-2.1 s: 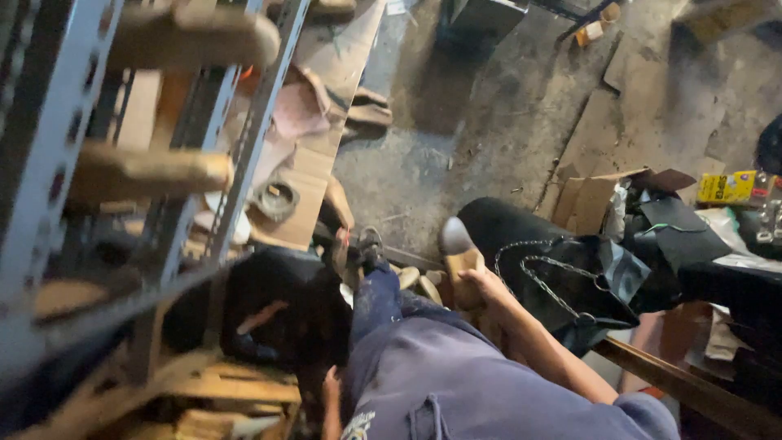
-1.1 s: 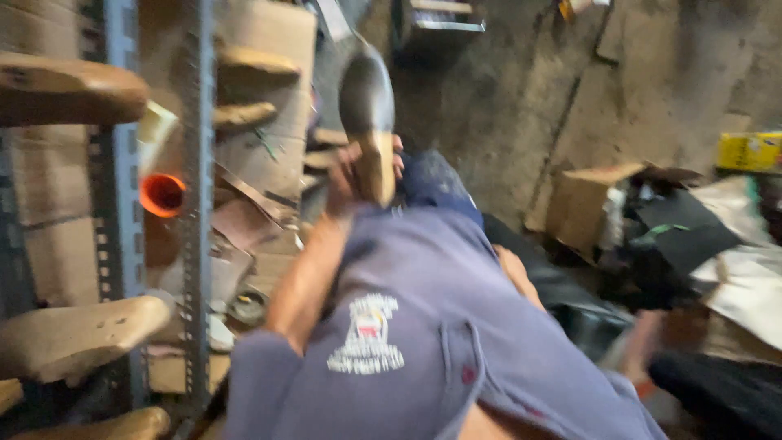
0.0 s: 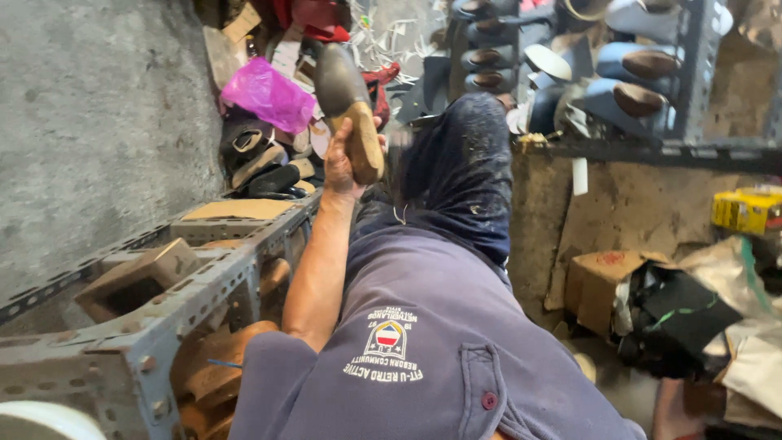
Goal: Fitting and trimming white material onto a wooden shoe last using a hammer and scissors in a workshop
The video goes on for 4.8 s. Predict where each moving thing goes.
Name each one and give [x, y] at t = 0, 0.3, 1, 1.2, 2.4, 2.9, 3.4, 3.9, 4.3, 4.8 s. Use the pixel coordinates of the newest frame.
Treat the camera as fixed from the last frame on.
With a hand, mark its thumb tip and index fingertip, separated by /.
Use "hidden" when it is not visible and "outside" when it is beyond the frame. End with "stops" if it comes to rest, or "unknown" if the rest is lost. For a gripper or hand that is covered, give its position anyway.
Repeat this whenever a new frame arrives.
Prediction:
wooden shoe last with dark toe: [349, 112] [329, 48] outside outside outside outside outside outside outside outside
left hand: [347, 119]/[367, 119] [331, 64]/[351, 59] outside outside outside outside outside outside outside outside
right hand: [496, 277]/[496, 270] [486, 226]/[485, 219] [510, 42]/[509, 41] [499, 17]/[497, 16] unknown

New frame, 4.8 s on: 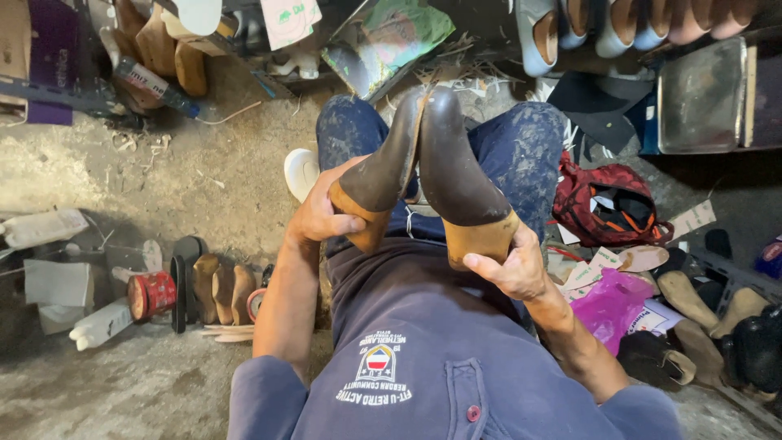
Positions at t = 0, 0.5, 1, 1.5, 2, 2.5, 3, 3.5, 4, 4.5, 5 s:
wooden shoe last with dark toe: [379, 177] [401, 162] [395, 183] [389, 190] [389, 172] [377, 170] [363, 164] [382, 175] [432, 151] [395, 174] [394, 171]
lighter wooden shoe last with dark toe: [462, 183] [468, 156] [453, 181] [448, 188] [447, 167] [461, 180] [535, 78] hidden hidden hidden hidden
left hand: [367, 229]/[382, 170] [404, 174]/[404, 171] [388, 188]/[401, 173] [384, 190]/[395, 175] [391, 186]/[390, 173] [367, 232]/[374, 153] [368, 203]/[371, 156] [395, 204]/[362, 159] [370, 157]/[365, 127] [378, 171]/[376, 149] [372, 165]/[382, 148]
right hand: [468, 256]/[482, 230] [467, 204]/[472, 179] [454, 204]/[449, 179] [449, 205]/[444, 180] [447, 212]/[451, 189] [469, 252]/[472, 221] [520, 153]/[525, 114] unknown

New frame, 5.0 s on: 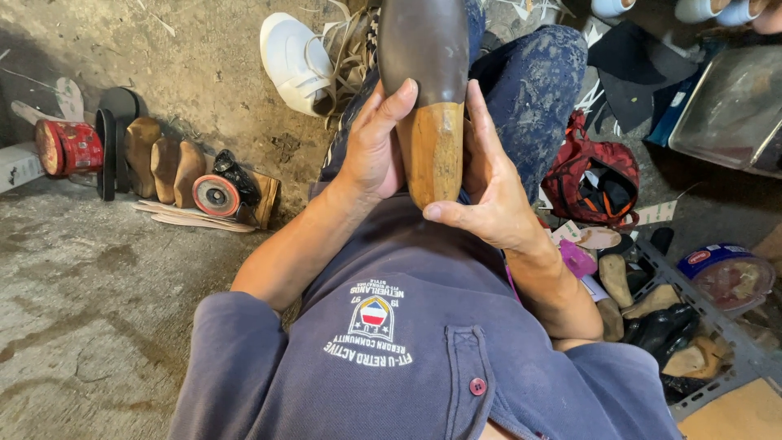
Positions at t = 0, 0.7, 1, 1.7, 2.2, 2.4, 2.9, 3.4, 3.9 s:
wooden shoe last with dark toe: [428, 98] [441, 77] [467, 91] [462, 79] [462, 79] [462, 79] [462, 79] [466, 90] [557, 136]
white insole sheet with green-printed back: hidden hidden hidden outside outside outside outside outside [389, 18]
left hand: [410, 86]/[426, 63] [386, 50]/[372, 1] outside outside outside outside outside outside [408, 69]/[405, 1]
right hand: [429, 210]/[475, 83] [463, 173]/[488, 76] [499, 97]/[500, 45] outside outside outside outside [483, 146]/[503, 69] [538, 193]/[575, 147]

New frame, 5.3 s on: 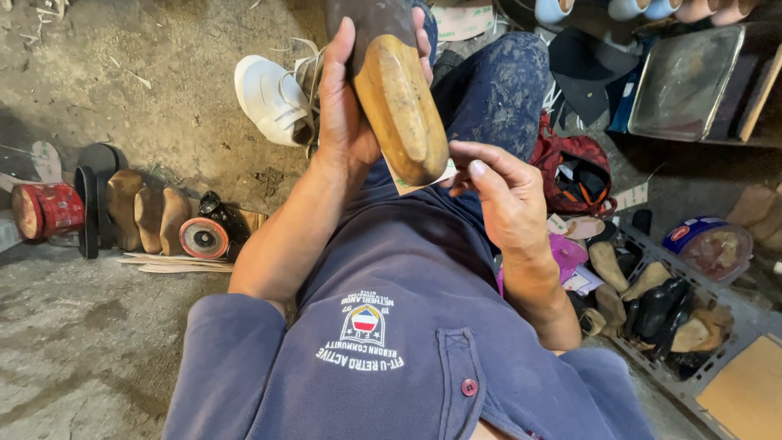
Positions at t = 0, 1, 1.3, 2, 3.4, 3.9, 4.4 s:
wooden shoe last with dark toe: [391, 79] [409, 89] [457, 117] [468, 92] [430, 57] [438, 36] [436, 41]
white insole sheet with green-printed back: [409, 181] outside outside outside [464, 39] stops
left hand: [345, 23]/[415, 10] [410, 110]/[444, 12] [484, 138]/[509, 53] [488, 132]/[473, 83] [442, 45]/[498, 34] [449, 49]/[501, 38] [450, 44]/[503, 33]
right hand: [473, 164]/[457, 141] [431, 227]/[461, 150] [469, 232]/[496, 153] [496, 198]/[479, 160] unknown

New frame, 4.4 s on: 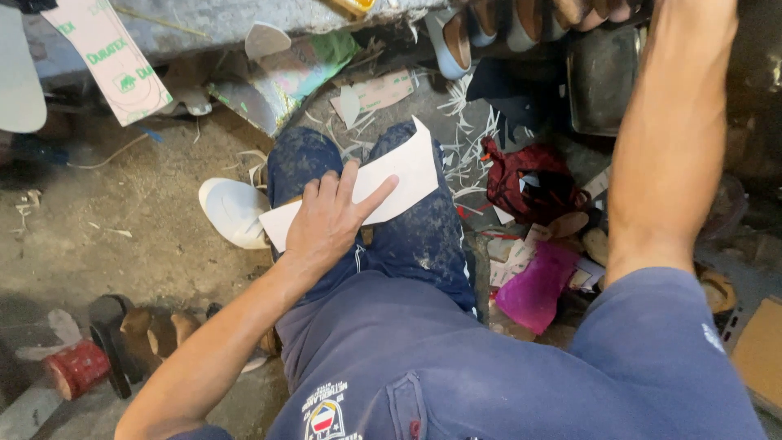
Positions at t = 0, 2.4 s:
wooden shoe last with dark toe: [342, 198] [352, 213]
white insole sheet with green-printed back: [369, 189] [379, 201]
wooden-handled hammer: [572, 10] [598, 110]
left hand: [355, 195]/[396, 175] [357, 205]/[409, 187]
right hand: outside [560, 131]/[565, 128]

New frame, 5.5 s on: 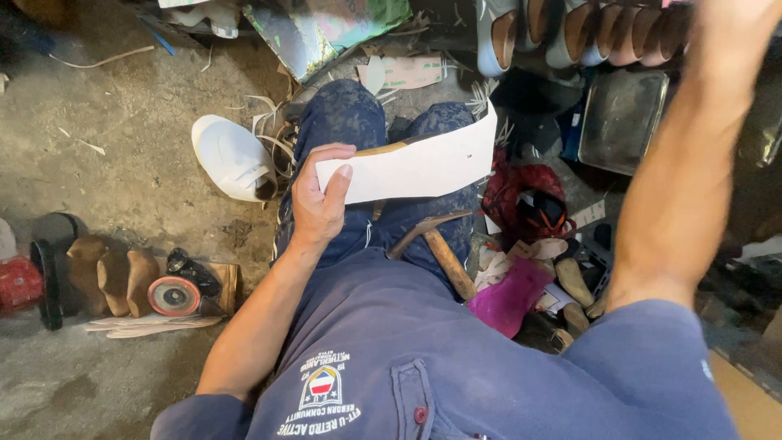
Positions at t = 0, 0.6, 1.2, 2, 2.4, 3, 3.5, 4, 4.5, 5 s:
wooden shoe last with dark toe: [385, 152] [387, 163] [390, 155] [390, 155] [390, 155] [391, 167] [391, 173] [391, 170] [389, 168] [380, 173]
white insole sheet with green-printed back: [409, 169] [408, 180] [413, 172] [415, 172] [406, 174] [415, 184] [416, 184] [417, 183] [415, 189] [415, 190]
wooden-handled hammer: [442, 251] [442, 251] [442, 251] [442, 251] [442, 251] [442, 251] [442, 251] [442, 251] [455, 254] [447, 226]
small nail: [469, 155] [472, 172] [474, 160] [477, 162] [475, 169] [474, 180] [468, 187] stops
left hand: [347, 165]/[351, 155] [350, 173]/[353, 162] [350, 168]/[352, 161] [353, 167]/[356, 159] [351, 169]/[355, 158] [356, 182]/[360, 168] [359, 189]/[364, 175] [360, 184]/[365, 171] [357, 183]/[362, 169] [353, 183]/[361, 169]

